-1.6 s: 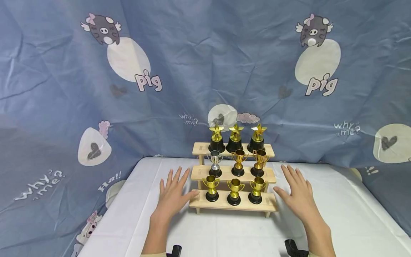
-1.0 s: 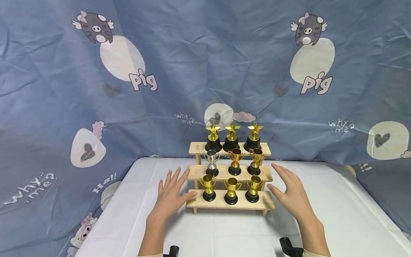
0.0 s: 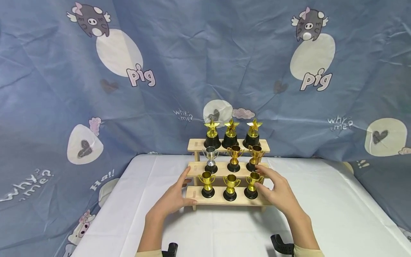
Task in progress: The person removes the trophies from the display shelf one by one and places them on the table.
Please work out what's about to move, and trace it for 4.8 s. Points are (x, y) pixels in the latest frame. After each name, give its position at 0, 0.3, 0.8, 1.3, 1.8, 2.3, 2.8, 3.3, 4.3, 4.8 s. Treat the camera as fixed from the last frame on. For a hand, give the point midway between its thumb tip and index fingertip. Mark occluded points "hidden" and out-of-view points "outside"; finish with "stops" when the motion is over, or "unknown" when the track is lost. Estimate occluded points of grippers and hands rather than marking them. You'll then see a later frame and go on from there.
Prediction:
small gold cup trophy: (252, 186) (252, 186) (254, 185) (263, 184) (271, 184) (276, 179) (280, 174) (279, 175) stops
right hand: (251, 175) (249, 175) (250, 176) (259, 173) (267, 173) (271, 169) (276, 164) stops

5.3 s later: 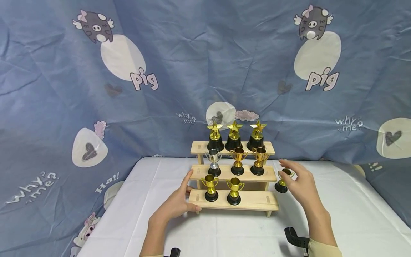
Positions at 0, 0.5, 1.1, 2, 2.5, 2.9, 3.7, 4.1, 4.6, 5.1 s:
small gold cup trophy: (234, 191) (234, 191) (234, 191) (234, 191) (234, 193) (239, 190) (260, 184) (274, 183) (284, 180) (294, 177)
right hand: (276, 166) (264, 167) (242, 175) (227, 182) (226, 183) (231, 181) (255, 174) (270, 169) (281, 168) (293, 166)

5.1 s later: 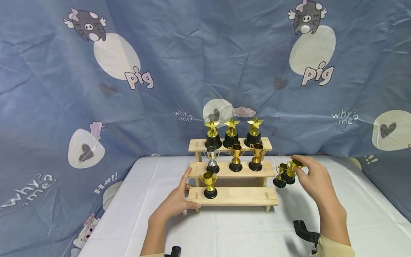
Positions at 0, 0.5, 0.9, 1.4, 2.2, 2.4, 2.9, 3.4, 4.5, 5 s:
small gold cup trophy: (292, 172) (298, 172) (299, 175) (297, 178) stops
right hand: (290, 162) (298, 162) (297, 164) (296, 168) (295, 164) (287, 161) (262, 163) (245, 167) (217, 176) (207, 178)

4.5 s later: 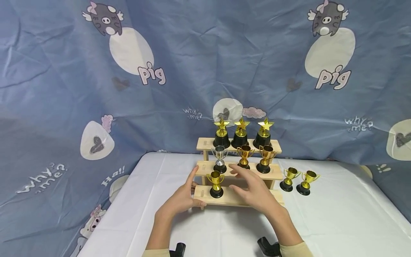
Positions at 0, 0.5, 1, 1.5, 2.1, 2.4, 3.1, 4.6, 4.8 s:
small gold cup trophy: (216, 184) (216, 184) (215, 186) (217, 187) (236, 181) (247, 180) (267, 180) (300, 179) (306, 179)
right hand: (225, 176) (214, 177) (208, 180) (211, 179) (230, 170) (242, 169) (263, 167) (297, 167) (303, 168)

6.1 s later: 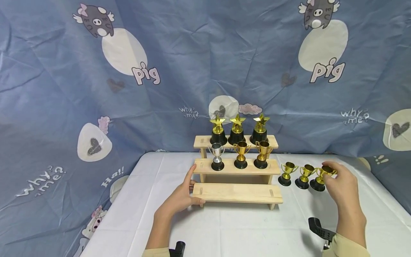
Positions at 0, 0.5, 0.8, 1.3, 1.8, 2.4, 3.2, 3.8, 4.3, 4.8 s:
small gold cup trophy: (322, 178) (318, 182) (317, 182) (312, 180) stops
right hand: (321, 169) (319, 172) (318, 171) (315, 165) (310, 156) (290, 152) (270, 150) (263, 149) stops

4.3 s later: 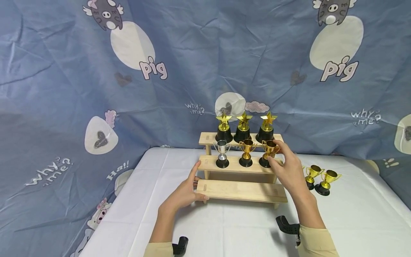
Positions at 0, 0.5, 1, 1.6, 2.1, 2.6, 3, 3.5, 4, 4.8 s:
small bronze cup trophy: (268, 154) (269, 156) (272, 157) (284, 159) (292, 160) (299, 162) (300, 168) (298, 174) (296, 181) (294, 184)
right hand: (266, 148) (266, 150) (272, 152) (286, 153) (295, 152) (300, 153) (300, 158) (295, 164) (292, 172) (292, 176)

